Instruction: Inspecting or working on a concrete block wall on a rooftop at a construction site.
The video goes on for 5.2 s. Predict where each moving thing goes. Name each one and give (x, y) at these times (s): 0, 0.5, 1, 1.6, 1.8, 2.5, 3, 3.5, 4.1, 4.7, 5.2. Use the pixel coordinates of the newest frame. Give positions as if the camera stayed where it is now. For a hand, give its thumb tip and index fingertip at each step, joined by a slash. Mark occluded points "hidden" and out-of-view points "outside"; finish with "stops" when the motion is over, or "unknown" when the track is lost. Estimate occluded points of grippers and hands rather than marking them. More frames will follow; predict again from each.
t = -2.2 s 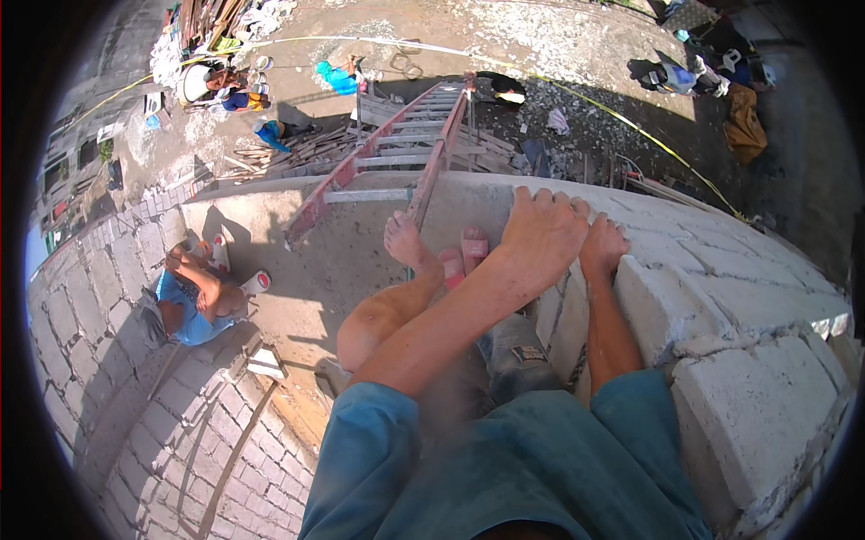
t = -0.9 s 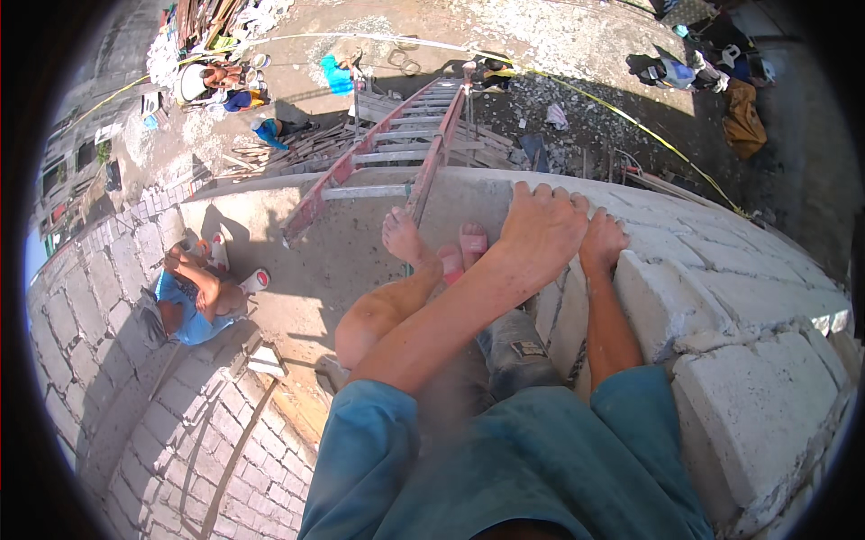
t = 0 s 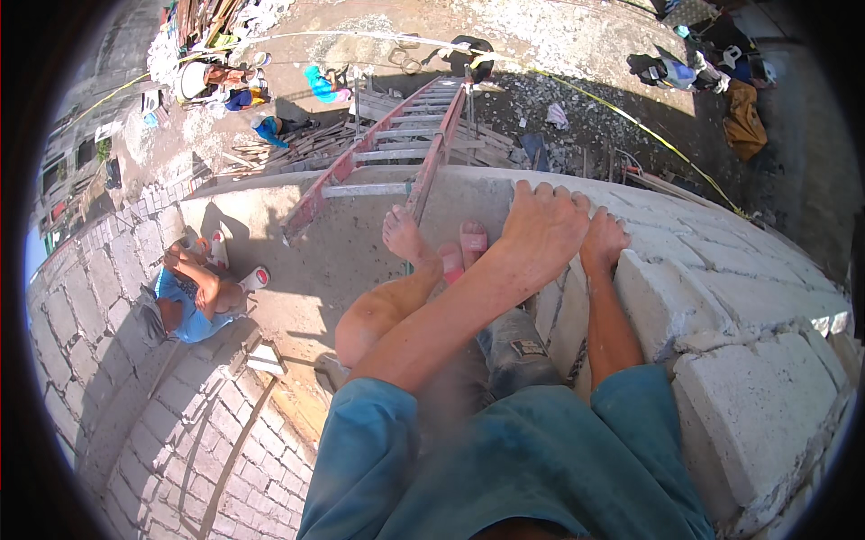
left hand: (563, 227)/(567, 209) (562, 226)/(568, 208) (563, 226)/(569, 206) (561, 226)/(568, 206) (562, 225)/(568, 206) (570, 228)/(574, 206) (570, 225)/(572, 205) (569, 224)/(570, 205) (600, 238)/(579, 217) (593, 242)/(580, 222) (581, 231)/(579, 212)

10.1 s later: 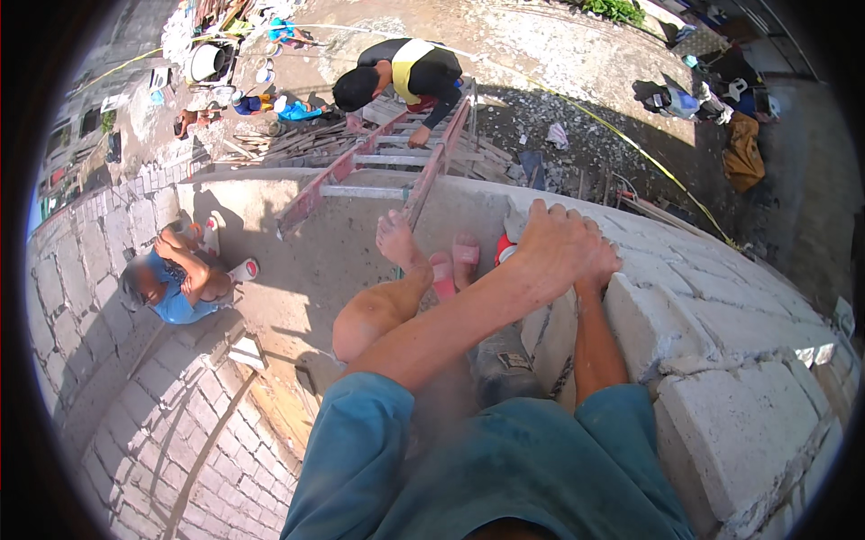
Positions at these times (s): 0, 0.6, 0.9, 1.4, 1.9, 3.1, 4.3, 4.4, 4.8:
left hand: (576, 249)/(579, 234) (578, 245)/(579, 230) (575, 245)/(579, 228) (573, 248)/(578, 225) (597, 255)/(583, 235) (593, 249)/(583, 237) (595, 255)/(587, 233) (595, 242)/(591, 226) (585, 213)/(581, 206)
right hand: (581, 240)/(592, 238) (581, 241)/(592, 238) (580, 241)/(591, 238) (580, 238)/(591, 237) (579, 233)/(589, 234) (579, 239)/(587, 235) (590, 233)/(597, 230) (593, 231)/(600, 228) (599, 228)/(604, 220)

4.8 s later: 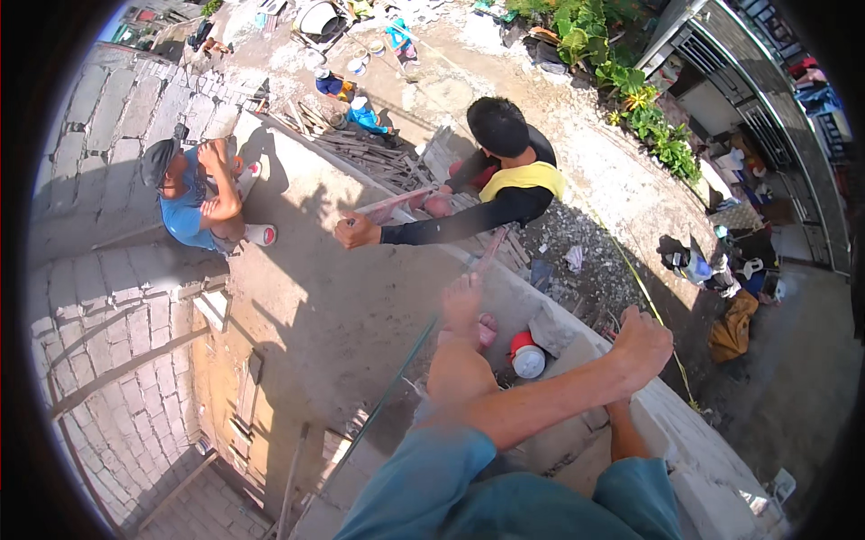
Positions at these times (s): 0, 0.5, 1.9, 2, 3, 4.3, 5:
left hand: (648, 344)/(645, 338) (633, 359)/(636, 345) (608, 362)/(610, 350) (607, 362)/(609, 350) (615, 375)/(616, 366) (623, 384)/(622, 373) (625, 381)/(624, 371)
right hand: (609, 356)/(614, 351) (591, 366)/(597, 358) (598, 363)/(603, 355) (598, 363)/(603, 355) (597, 369)/(605, 360) (593, 379)/(601, 366) (596, 364)/(604, 353)

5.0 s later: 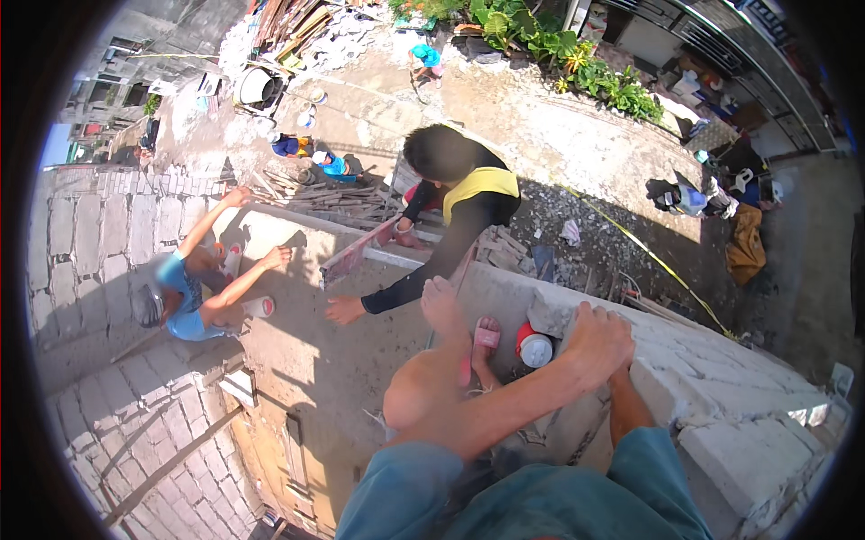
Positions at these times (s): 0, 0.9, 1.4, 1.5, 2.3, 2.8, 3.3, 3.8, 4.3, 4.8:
left hand: (617, 348)/(615, 338) (623, 342)/(611, 336) (635, 344)/(618, 323) (634, 343)/(617, 322) (627, 342)/(612, 335) (620, 346)/(612, 336) stops

